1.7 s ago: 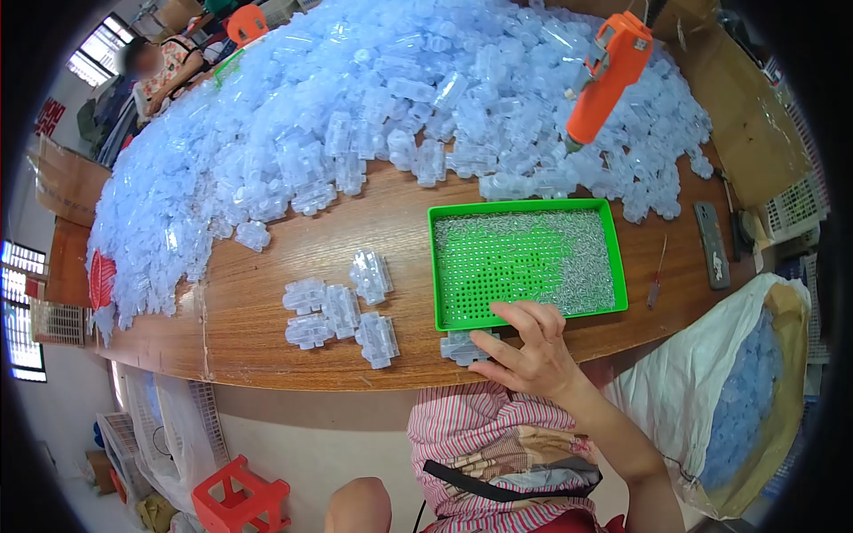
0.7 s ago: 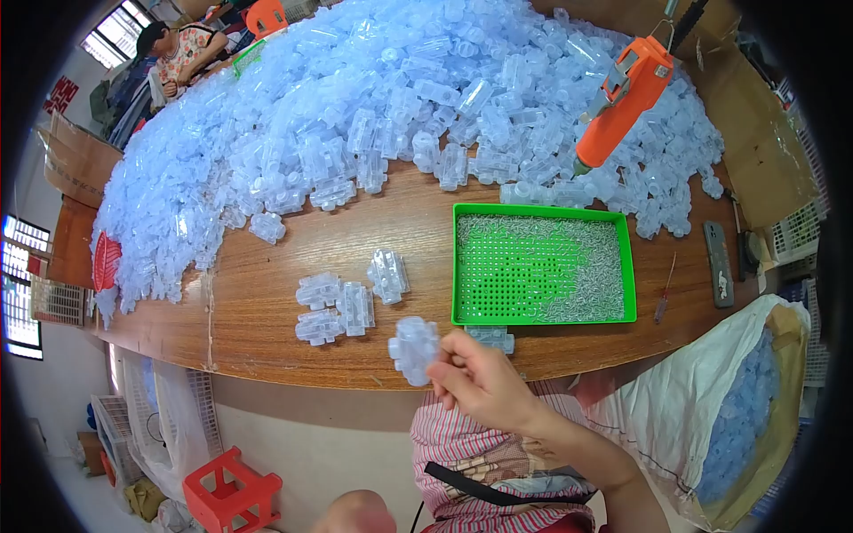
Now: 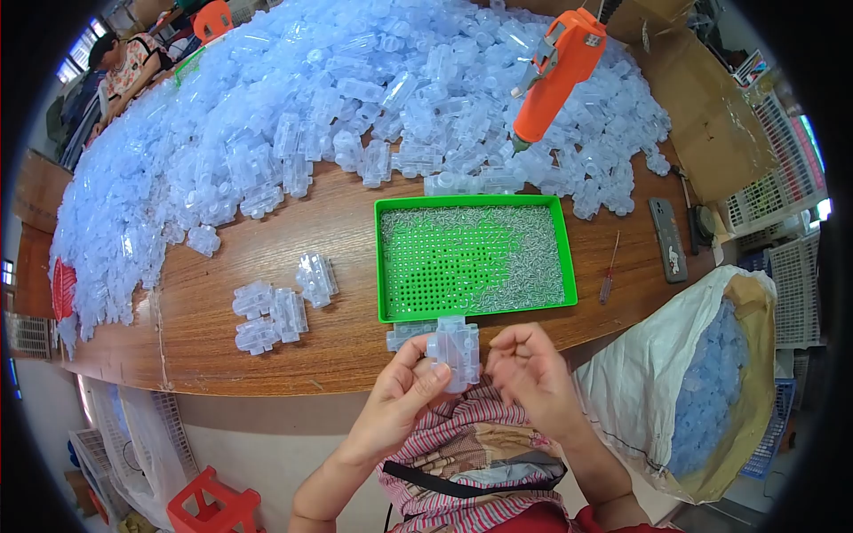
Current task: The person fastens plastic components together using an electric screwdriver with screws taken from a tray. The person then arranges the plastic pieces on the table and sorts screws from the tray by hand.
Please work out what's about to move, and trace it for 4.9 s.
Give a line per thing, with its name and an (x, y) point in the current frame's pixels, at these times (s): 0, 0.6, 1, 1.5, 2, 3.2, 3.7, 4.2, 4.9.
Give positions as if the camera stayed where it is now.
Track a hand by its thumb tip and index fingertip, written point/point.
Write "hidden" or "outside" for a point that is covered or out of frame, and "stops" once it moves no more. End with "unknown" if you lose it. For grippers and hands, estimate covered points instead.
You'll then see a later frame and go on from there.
translucent blue plastic piece: (454, 353) (478, 339) (471, 335) (481, 333) stops
translucent blue plastic piece: (317, 280) (317, 280) (317, 280) (312, 275) hidden hidden hidden (529, 327) (529, 327)
left hand: (447, 368)/(448, 337) (427, 369)/(399, 316) (426, 364)/(394, 313) (328, 306)/(296, 236) unknown
right hand: (498, 362)/(496, 350) (504, 346)/(507, 324) (475, 363)/(499, 330) outside unknown

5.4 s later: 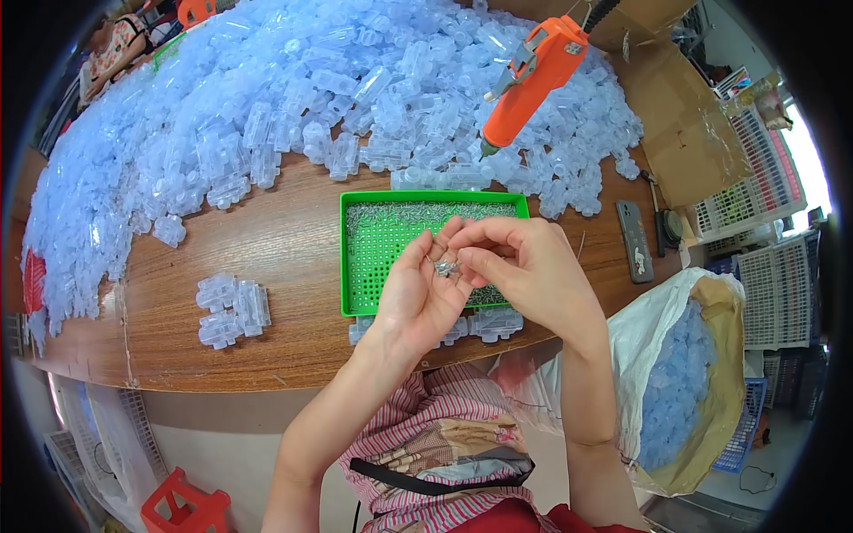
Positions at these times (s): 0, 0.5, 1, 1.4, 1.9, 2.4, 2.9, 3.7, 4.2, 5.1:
handful of small screws: (446, 268) (443, 270) (437, 292) (471, 364) (479, 365) (481, 364) (490, 364) (489, 366) (483, 377) (479, 373)
left hand: (425, 234)/(459, 221) (420, 232)/(461, 211) (422, 254)/(454, 239) (452, 336)/(472, 341) (466, 343)/(493, 337) (466, 343)/(494, 336) (462, 336)/(503, 330) (478, 339)/(506, 337) (475, 351)/(500, 349) (490, 351)/(507, 354)
right hand: (474, 257)/(461, 247) (480, 270)/(474, 256) (492, 258)/(497, 252) (536, 321)/(537, 318) (529, 326)/(529, 319) (530, 327)/(531, 318) (509, 367)/(507, 352) (532, 352)/(530, 345) (526, 341)/(525, 328) (517, 349)/(521, 339)

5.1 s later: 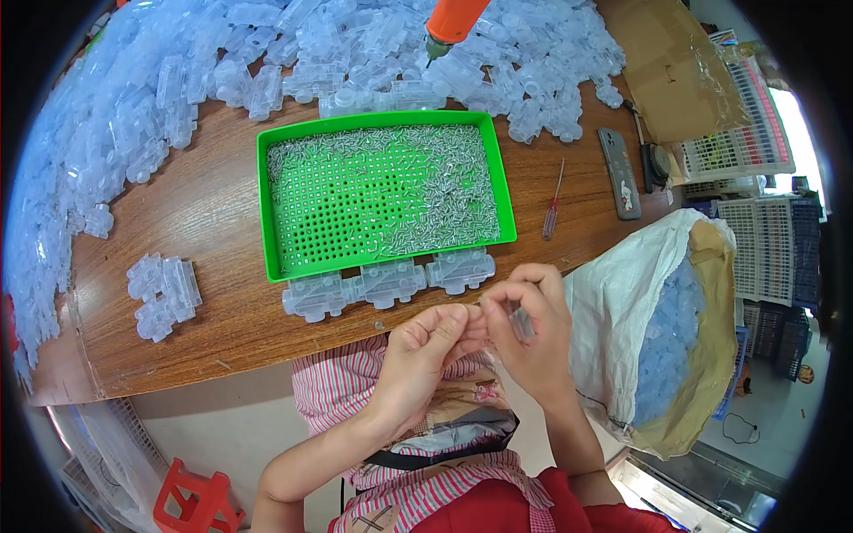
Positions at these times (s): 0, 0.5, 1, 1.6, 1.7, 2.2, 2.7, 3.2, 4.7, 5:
handful of small screws: (444, 337) (441, 334) (445, 331) (448, 333) (446, 331) (435, 337) (424, 343) (414, 349) (425, 349) (428, 350)
left hand: (457, 311)/(478, 310) (432, 305)/(459, 296) (406, 294)/(463, 292) (405, 294)/(461, 288) (420, 298)/(463, 293) (443, 316)/(467, 322) (448, 320)/(461, 341) (405, 314)/(436, 311) (383, 312)/(439, 299) (385, 310)/(445, 299)
right hand: (491, 305)/(495, 293) (482, 296)/(481, 282) (482, 319)/(483, 303) (469, 327)/(473, 316) (476, 322)/(481, 312) (472, 335)/(473, 321) (471, 337)/(471, 323) (453, 286)/(454, 273) (449, 344)/(450, 333) (452, 345)/(455, 332)

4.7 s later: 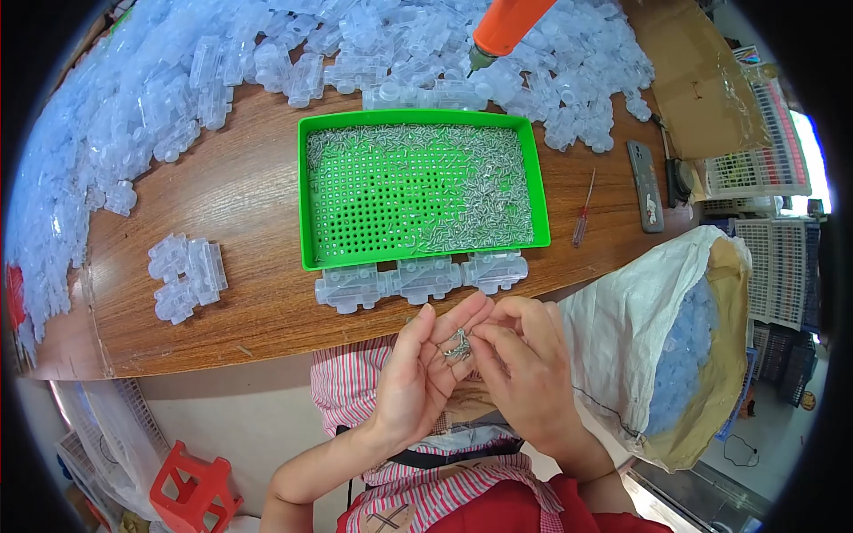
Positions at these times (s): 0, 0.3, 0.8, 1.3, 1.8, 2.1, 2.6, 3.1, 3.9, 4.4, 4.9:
handful of small screws: (458, 346) (462, 348) (463, 350) (467, 351) (465, 349) (457, 351) hidden hidden (430, 343) (435, 345) (438, 351)
left hand: (420, 307)/(474, 299) (423, 305)/(480, 299) (428, 308)/(483, 300) (432, 307)/(485, 297) (438, 309)/(487, 298) (451, 315)/(483, 316) (457, 333)/(471, 343) (459, 332)/(467, 341) (429, 306)/(458, 302) (409, 303)/(465, 301) (414, 305)/(467, 299)
right hand: (482, 343)/(486, 332) (485, 343)/(491, 331) (489, 346)/(496, 333) (491, 342)/(496, 331) (486, 352)/(491, 341) (483, 354)/(486, 341) (476, 370)/(481, 326) (481, 343)/(484, 325) (469, 291)/(464, 275) (476, 347)/(473, 331) (458, 351)/(460, 337)

